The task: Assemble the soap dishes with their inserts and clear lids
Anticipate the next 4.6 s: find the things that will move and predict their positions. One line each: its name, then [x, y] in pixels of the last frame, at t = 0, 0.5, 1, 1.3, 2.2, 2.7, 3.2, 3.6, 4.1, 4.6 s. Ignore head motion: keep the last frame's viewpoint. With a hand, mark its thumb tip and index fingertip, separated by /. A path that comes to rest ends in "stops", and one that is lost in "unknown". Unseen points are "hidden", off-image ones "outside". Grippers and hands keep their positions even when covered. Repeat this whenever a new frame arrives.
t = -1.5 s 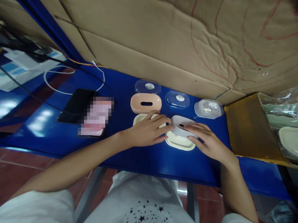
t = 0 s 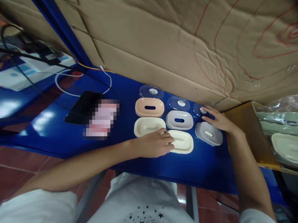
lavender slotted soap dish insert: [209, 133] [207, 131] [210, 141] [210, 138] [202, 121] [202, 120] [200, 123] stops
cream soap dish base: [208, 138] [205, 135] [209, 145] [206, 142] stops
left hand: [170, 148]/[167, 148] [169, 147]/[166, 147] [169, 148]/[167, 146] [169, 147]/[167, 146] [167, 148]/[165, 148] [168, 148]/[165, 148] [167, 148]/[166, 146] [160, 141]/[167, 131] [153, 139]/[161, 130] [154, 130]/[157, 116]
right hand: [203, 116]/[200, 109] [205, 142]/[205, 131] [214, 153]/[208, 142] [211, 151]/[207, 139] [200, 130]/[195, 122] [198, 130]/[194, 123] [198, 132]/[194, 125] [186, 135]/[182, 128] [164, 125]/[159, 117] [162, 121]/[157, 116]

